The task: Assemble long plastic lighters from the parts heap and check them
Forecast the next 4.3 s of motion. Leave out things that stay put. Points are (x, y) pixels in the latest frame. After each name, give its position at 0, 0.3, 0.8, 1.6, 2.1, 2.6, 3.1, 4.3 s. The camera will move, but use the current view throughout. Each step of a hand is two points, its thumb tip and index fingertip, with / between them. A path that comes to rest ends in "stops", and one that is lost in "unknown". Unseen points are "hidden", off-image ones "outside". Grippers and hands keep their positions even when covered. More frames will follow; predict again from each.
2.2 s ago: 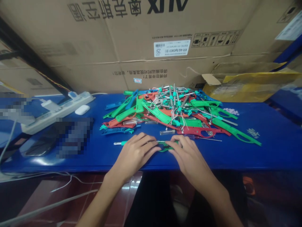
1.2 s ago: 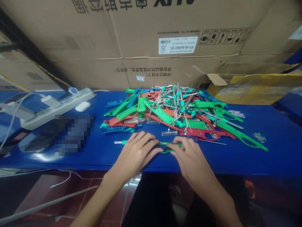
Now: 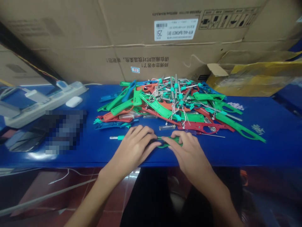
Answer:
left hand: (160, 144)/(157, 140) (159, 144)/(156, 141) (158, 142)/(154, 138) (152, 136)/(152, 137) (149, 133)/(150, 132) (162, 126)/(164, 124) (177, 114)/(178, 115) (150, 136)/(151, 137)
right hand: (173, 145)/(163, 138) (174, 145)/(161, 139) (157, 155)/(159, 135) (167, 144)/(161, 134) (169, 142)/(163, 134) (171, 140)/(168, 132) (187, 133)/(183, 128) (170, 144)/(163, 144)

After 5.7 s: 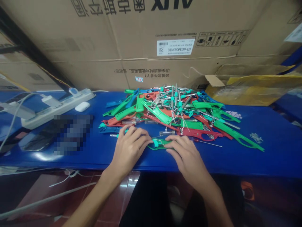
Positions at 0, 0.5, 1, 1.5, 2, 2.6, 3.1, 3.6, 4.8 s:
left hand: (151, 138)/(151, 141) (151, 138)/(151, 141) (151, 139)/(152, 141) (151, 148)/(153, 141) (150, 147)/(152, 136) (159, 138)/(159, 141) (155, 138)/(157, 137) (156, 142)/(160, 143) (126, 129)/(136, 127)
right hand: (169, 149)/(164, 150) (169, 149)/(164, 150) (169, 148)/(164, 150) (170, 148)/(161, 146) (161, 154)/(156, 145) (164, 152)/(155, 146) (166, 151)/(157, 148) (164, 153)/(158, 146) (204, 128)/(210, 132)

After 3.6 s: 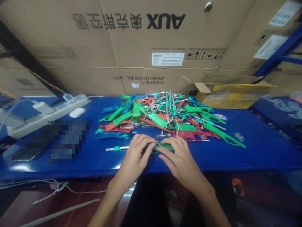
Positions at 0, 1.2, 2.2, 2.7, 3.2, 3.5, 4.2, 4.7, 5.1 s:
clear lighter gas tank: hidden (130, 133) (138, 143) (139, 141) (144, 99) (187, 58) (160, 103) (141, 93) (150, 99)
small white valve lever: hidden hidden hidden (227, 118) (233, 106) (199, 74) (174, 100) (168, 140) (167, 142)
left hand: (154, 145)/(158, 146) (126, 133)/(135, 131) (145, 143)/(146, 141) (148, 142)/(146, 139) (156, 98)/(151, 102) (191, 48)/(191, 68) (166, 105)/(167, 99) (146, 92)/(145, 88) (155, 100)/(155, 96)
right hand: (162, 154)/(156, 148) (196, 130)/(202, 134) (227, 117)/(227, 115) (223, 120)/(227, 120) (232, 102)/(235, 107) (203, 69)/(211, 72) (176, 99)/(174, 97) (170, 140)/(169, 142) (168, 142)/(167, 145)

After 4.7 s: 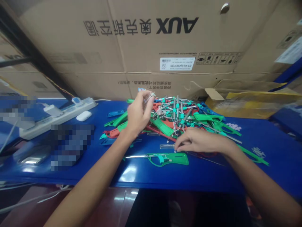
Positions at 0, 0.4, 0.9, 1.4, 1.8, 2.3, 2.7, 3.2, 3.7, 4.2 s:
clear lighter gas tank: (148, 100) (157, 106) (164, 112) (172, 119) (172, 119) (172, 118) (172, 117) (173, 109) (180, 114) (199, 155)
small white valve lever: (176, 151) (174, 153) (175, 130) (181, 116) (179, 118) (180, 118) (180, 116) (178, 110) (182, 113) (188, 153)
left hand: (153, 99)/(152, 95) (162, 107)/(163, 103) (169, 114)/(170, 108) (176, 122)/(179, 118) (175, 123)/(179, 117) (175, 120)/(181, 117) (175, 120)/(181, 115) (173, 113)/(179, 108) (178, 116)/(190, 109) (165, 154)/(165, 151)
right hand: (177, 151)/(176, 153) (175, 154)/(174, 157) (176, 133)/(176, 138) (181, 114)/(182, 118) (181, 116)/(183, 122) (183, 115)/(183, 122) (184, 113)/(180, 115) (178, 118)/(175, 109) (180, 118)/(171, 119) (207, 157)/(205, 151)

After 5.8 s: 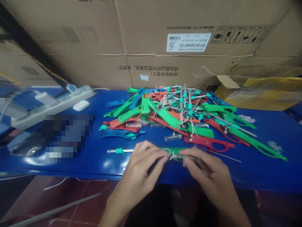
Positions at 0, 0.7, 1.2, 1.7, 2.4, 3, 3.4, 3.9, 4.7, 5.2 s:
clear lighter gas tank: (185, 159) (186, 159) (184, 160) (185, 160) (187, 159) (185, 162) (186, 162) (191, 148) (192, 151) (192, 153)
small white valve lever: (173, 157) (173, 158) (172, 159) (173, 159) (174, 159) (174, 160) (173, 160) (181, 146) (182, 150) (182, 151)
left hand: (165, 160)/(174, 159) (166, 160)/(171, 159) (166, 160)/(172, 160) (167, 161)/(171, 160) (168, 161)/(173, 160) (169, 163)/(174, 164) (166, 159)/(172, 157) (163, 164)/(164, 149) (163, 163)/(168, 153) (163, 161)/(167, 152)
right hand: (183, 161)/(178, 156) (183, 162)/(178, 156) (182, 163)/(175, 159) (180, 162)/(174, 159) (184, 159)/(182, 156) (179, 163)/(176, 159) (180, 162)/(177, 158) (186, 147)/(182, 146) (187, 153)/(184, 150) (188, 153)/(183, 152)

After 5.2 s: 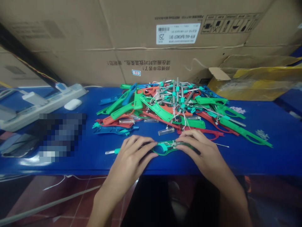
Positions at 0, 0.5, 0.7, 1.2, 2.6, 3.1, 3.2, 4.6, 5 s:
green lighter shell with metal nozzle tube: (167, 148) (167, 147) (167, 146) (168, 147) (170, 147) (172, 148) (173, 147) (176, 144) (176, 144)
left hand: (156, 154)/(159, 145) (155, 153)/(159, 143) (155, 153)/(160, 145) (154, 152)/(159, 144) (159, 155)/(160, 145) (156, 154)/(160, 146) (155, 154)/(160, 145) (172, 154)/(176, 145) (172, 154)/(177, 145)
right hand: (179, 145)/(175, 144) (179, 145)/(174, 141) (179, 146)/(174, 143) (176, 151)/(171, 142) (174, 153)/(173, 146) (183, 164)/(176, 145) (183, 163)/(176, 143) (185, 158)/(183, 142) (184, 158)/(183, 142)

